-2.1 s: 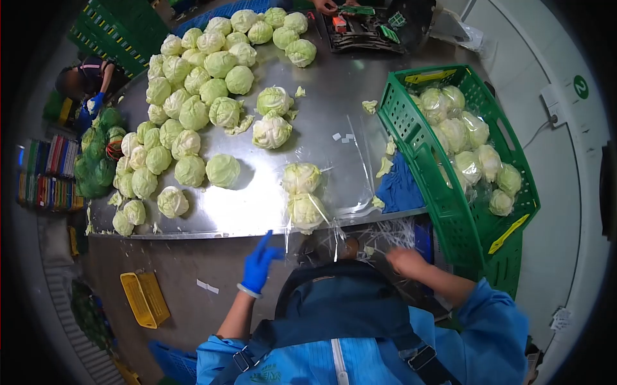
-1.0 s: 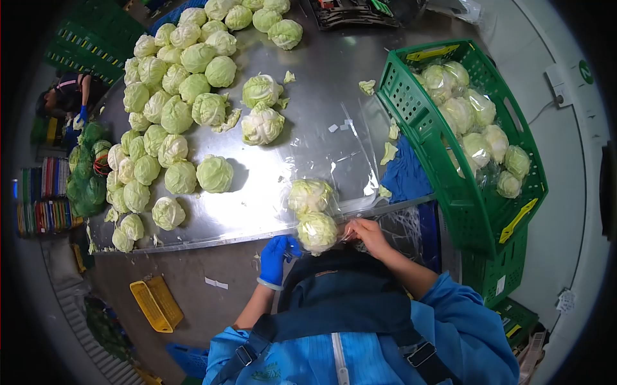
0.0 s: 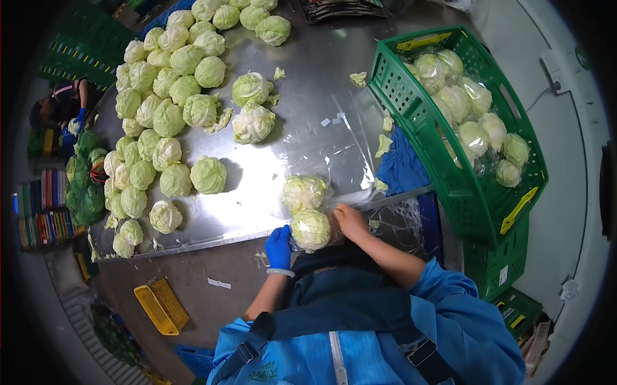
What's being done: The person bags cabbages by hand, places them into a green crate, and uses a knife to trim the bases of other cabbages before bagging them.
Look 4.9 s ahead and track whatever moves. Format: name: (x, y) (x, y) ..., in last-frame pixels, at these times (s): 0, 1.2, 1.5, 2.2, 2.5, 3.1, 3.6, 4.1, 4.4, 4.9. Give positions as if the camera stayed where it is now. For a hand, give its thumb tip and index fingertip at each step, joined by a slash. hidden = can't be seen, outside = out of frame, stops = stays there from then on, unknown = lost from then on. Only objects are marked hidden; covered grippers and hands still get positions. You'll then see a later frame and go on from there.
clear bag of two cabbages: (308, 212) (304, 209) (300, 211) (299, 210) (308, 207) (317, 159) (539, 159) (497, 175) (490, 164) (490, 164)
clear plastic bag: hidden hidden hidden hidden hidden hidden hidden (343, 155) (328, 166) (295, 166)
left hand: (285, 225)/(290, 229) (277, 232)/(281, 234) (270, 237)/(264, 223) (248, 234)/(245, 227) (291, 231)/(292, 227) (308, 187)/(291, 146) (449, 204)/(475, 186) (328, 190)/(329, 182) (322, 175)/(321, 174) (290, 188)/(294, 185)
right hand: (335, 208)/(336, 210) (306, 252)/(299, 226) (305, 253)/(296, 228) (306, 253)/(297, 229) (311, 248)/(317, 205) (336, 181)/(342, 144) (536, 167)/(540, 147) (501, 175)/(508, 159) (423, 166)/(416, 151) (287, 205)/(279, 197)

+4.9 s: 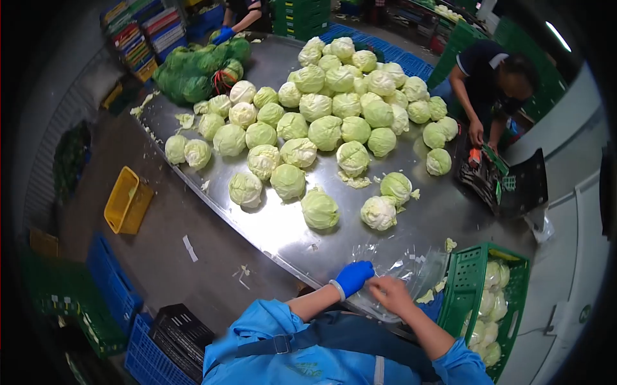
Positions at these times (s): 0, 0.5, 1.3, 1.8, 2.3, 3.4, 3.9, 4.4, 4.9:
large pale green cabbage: (320, 210) (316, 207) (400, 284) (430, 249) (342, 195) stops
small green cabbage: (266, 97) (266, 97) (266, 97) (266, 97) (266, 97) (267, 100) (267, 88) (319, 202) (337, 261)
clear plastic bag: (390, 271) (374, 263) (398, 247) (326, 222) (325, 212) (297, 213) (302, 220) (307, 245) (359, 219)
left hand: (366, 276)/(370, 277) (359, 275)/(365, 273) (374, 277)/(394, 260) (309, 267)/(300, 235) (294, 250)/(304, 214) (279, 227)/(284, 216) (284, 231)/(290, 224) (299, 242)/(302, 224) (332, 254)/(338, 227)
right hand: (370, 291)/(370, 282) (311, 207)/(322, 191) (431, 279)/(407, 263) (460, 243)/(434, 234) (336, 197)/(342, 177) (261, 105)/(261, 84) (252, 86)/(263, 73) (332, 167)/(306, 169) (358, 252)/(353, 232)

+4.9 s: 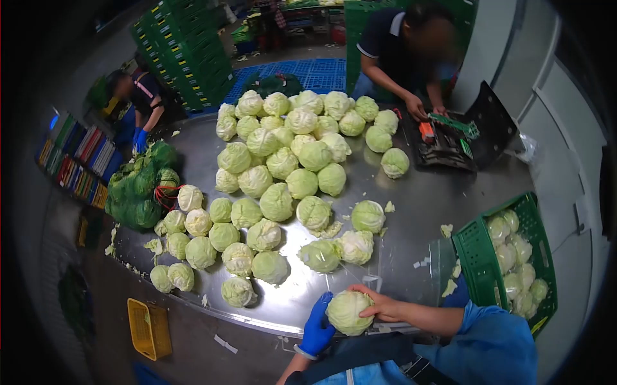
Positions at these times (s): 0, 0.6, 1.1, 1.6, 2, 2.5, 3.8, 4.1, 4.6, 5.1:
large pale green cabbage: (322, 255) (322, 255) (322, 255) (322, 255) (322, 255) (322, 255) (322, 255) (322, 255) (307, 254) (336, 249)
small green cabbage: (350, 312) (339, 307) (326, 296) (322, 290) stops
round green cabbage: (315, 155) (315, 155) (315, 155) (313, 157) (316, 155) (375, 191) stops
clear plastic bag: (345, 279) (348, 314) (325, 309) (328, 293) (332, 291) (338, 294) (345, 299) (342, 302) (351, 309) (342, 302)
left hand: (338, 320)/(330, 297) (355, 336)/(353, 309) (314, 334)/(296, 302) (313, 298)/(302, 266) (312, 276)/(305, 256) (313, 283)/(309, 257) (308, 309)/(316, 277) (307, 319)/(312, 287) (317, 338)/(321, 306) (303, 317)/(300, 291)
right hand: (358, 314)/(346, 292) (358, 313)/(359, 301) (356, 322)/(347, 317) (319, 170)/(303, 148) (318, 167)/(307, 143) (369, 196)/(375, 174) (303, 211)/(303, 195) (340, 251)/(335, 228) (304, 253)/(300, 237) (352, 225)/(323, 236)

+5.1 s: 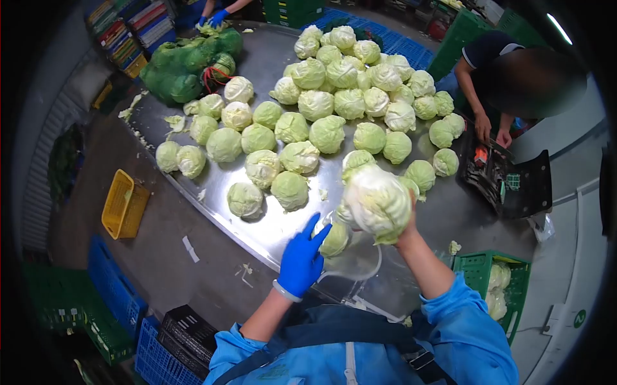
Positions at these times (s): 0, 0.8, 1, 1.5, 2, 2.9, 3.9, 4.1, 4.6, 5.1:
large pale green cabbage: (377, 202) (249, 277) (205, 265) (134, 165) (156, 139) (158, 137) (157, 146) (158, 145) (161, 142) (148, 140)
wooden-handled knife: hidden hidden hidden (179, 125) (185, 121) (156, 124) (172, 122) (166, 115) (163, 117) (168, 111)
left hand: (314, 254)/(330, 225) (228, 293)/(245, 264) (181, 277)/(193, 251) (124, 170)/(127, 162) (159, 139)/(147, 133) (162, 132)/(150, 129) (157, 140)/(150, 139) (159, 140)/(152, 136) (163, 142)/(157, 133) (145, 137)/(139, 136)
right hand: (411, 187)/(374, 184) (287, 318)/(281, 272) (239, 302)/(221, 261) (176, 130)/(180, 124) (183, 126)/(187, 122) (165, 129)/(158, 121) (169, 123)/(174, 123) (159, 126)/(169, 116) (162, 126)/(167, 123) (166, 122)/(173, 115)

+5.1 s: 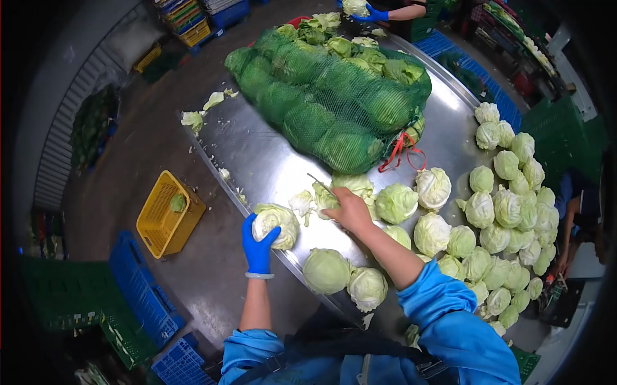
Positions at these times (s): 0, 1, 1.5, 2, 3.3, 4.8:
large pale green cabbage: (275, 226) (252, 221) (287, 243) (314, 260) (481, 373) outside
clear plastic bag: hidden hidden hidden hidden outside (469, 379)
wooden-handled knife: (325, 188) (337, 170) (302, 232) (324, 242) (474, 312) (474, 312)
loose outer cabbage leaf: hidden (317, 197) (302, 210) (302, 210) hidden hidden
left hand: (278, 229)/(256, 214) (227, 223)/(246, 205) (266, 241)/(288, 226) (295, 260)/(319, 247) outside/(485, 376) outside/(481, 382)
right hand: (324, 211)/(332, 197) (332, 197)/(346, 174) (315, 262)/(319, 252) (329, 284)/(336, 268) outside/(511, 371) (479, 383)/(466, 380)

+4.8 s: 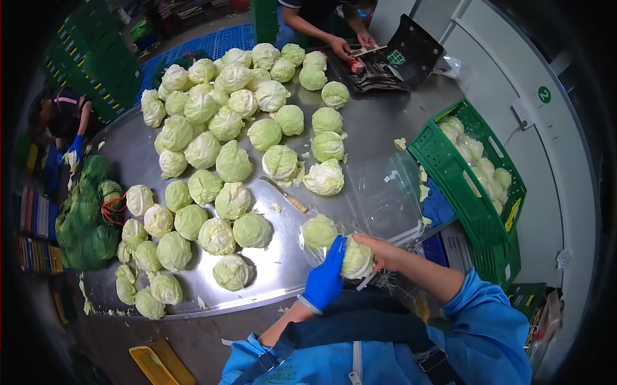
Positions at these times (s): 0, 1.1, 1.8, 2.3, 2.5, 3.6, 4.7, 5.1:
large pale green cabbage: (353, 257) (352, 255) (352, 255) (352, 255) (352, 255) (371, 263) (365, 249) (380, 206)
small green cabbage: (319, 233) (319, 233) (319, 233) (319, 233) (319, 233) (355, 236) (350, 232) (366, 238)
clear plastic bag: (335, 248) (352, 244) (352, 247) (346, 246) (343, 244) (369, 259) (376, 238) (403, 214)
left hand: (337, 273)/(343, 238) (339, 289)/(330, 275) (348, 291)/(338, 282) (350, 287)/(342, 278) (347, 293)/(334, 279) (347, 271)/(354, 278) (359, 256)/(357, 240) (387, 232)/(368, 195)
right hand: (354, 237)/(350, 246) (387, 266)/(391, 264) (366, 297)/(366, 291) (367, 297)/(366, 293) (393, 296)/(392, 291) (387, 234)/(393, 244) (379, 264)/(370, 235) (413, 219)/(405, 176)

